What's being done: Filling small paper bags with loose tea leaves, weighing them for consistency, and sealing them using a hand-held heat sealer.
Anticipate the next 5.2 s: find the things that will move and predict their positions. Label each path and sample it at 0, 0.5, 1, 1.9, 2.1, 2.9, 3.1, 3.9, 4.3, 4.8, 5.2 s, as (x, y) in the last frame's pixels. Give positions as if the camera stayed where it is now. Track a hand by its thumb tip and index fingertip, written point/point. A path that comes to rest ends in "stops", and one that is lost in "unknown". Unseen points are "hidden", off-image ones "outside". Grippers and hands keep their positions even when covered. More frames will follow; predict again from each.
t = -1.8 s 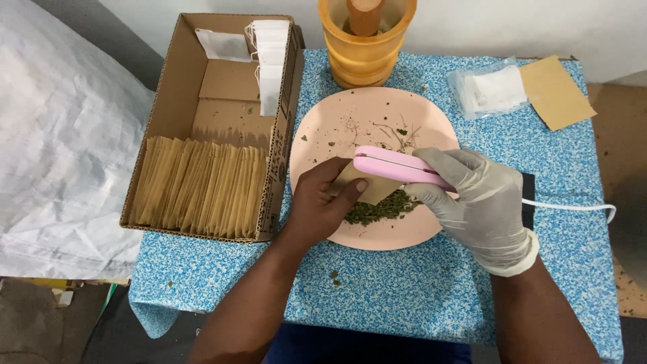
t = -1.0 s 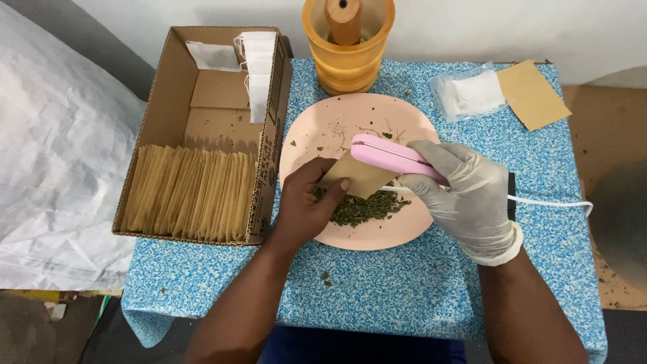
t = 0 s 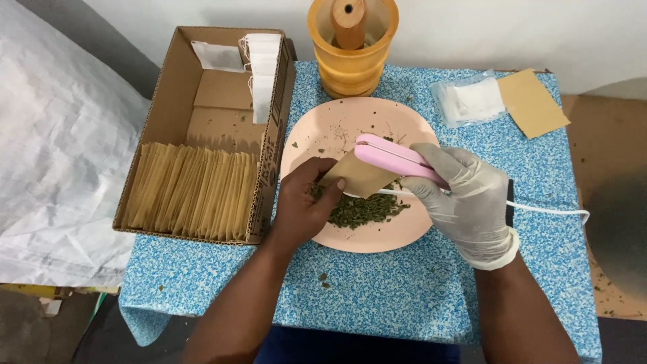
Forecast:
left hand: (340, 179)/(339, 166) (338, 176)/(341, 165) (343, 156)/(347, 147) (345, 168)/(343, 150) stops

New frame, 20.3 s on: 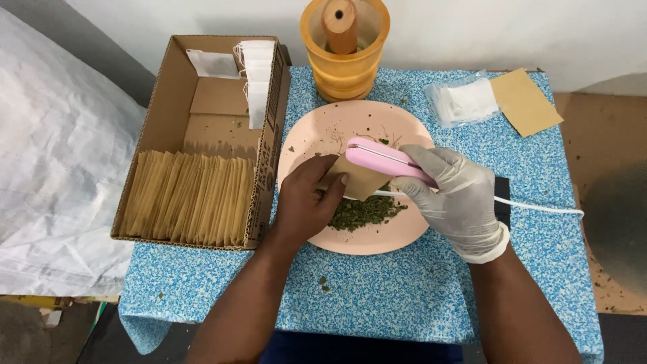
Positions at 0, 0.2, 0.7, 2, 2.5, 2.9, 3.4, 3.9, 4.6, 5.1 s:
pink hand-held heat sealer: (405, 166) (405, 166) (409, 165) (533, 157) (531, 149) (533, 154) (520, 165) stops
small brown paper bag: (359, 175) (358, 176) (357, 178) (355, 172) (355, 171) (358, 174) (357, 169) (357, 174) (367, 180) (243, 156)
left hand: (342, 173)/(339, 156) (342, 172)/(341, 155) (339, 175)/(344, 165) (334, 172)/(340, 167) (335, 173)/(340, 167) (339, 176)/(344, 169) (346, 173)/(344, 177) (321, 163)/(323, 161) (335, 170)/(343, 147) (214, 173)/(202, 158)
right hand: (392, 174)/(407, 145) (392, 175)/(405, 145) (391, 180)/(407, 140) (512, 169)/(541, 151) (508, 160)/(538, 142) (529, 157)/(554, 133) (363, 187)/(370, 157) (372, 183)/(380, 149) (389, 178)/(404, 145) (398, 177)/(399, 145)

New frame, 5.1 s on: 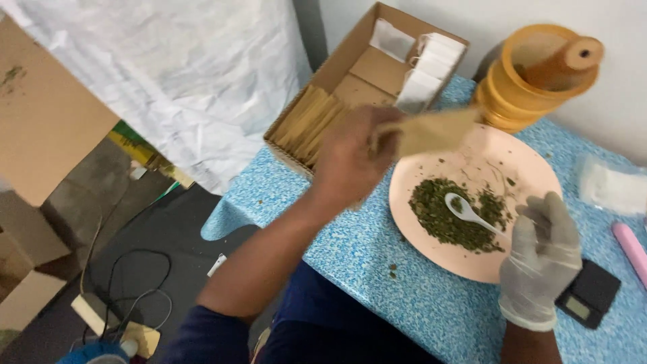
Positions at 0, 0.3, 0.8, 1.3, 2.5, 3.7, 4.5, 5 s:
small brown paper bag: (433, 132) (313, 79) (305, 88) (304, 89) hidden hidden hidden hidden
left hand: (395, 133)/(401, 117) (284, 89)/(282, 78) (280, 94)/(280, 87) (281, 100)/(280, 92) (334, 98)/(349, 78) (348, 105)/(343, 65) (341, 131)/(321, 85) (342, 131)/(326, 88)

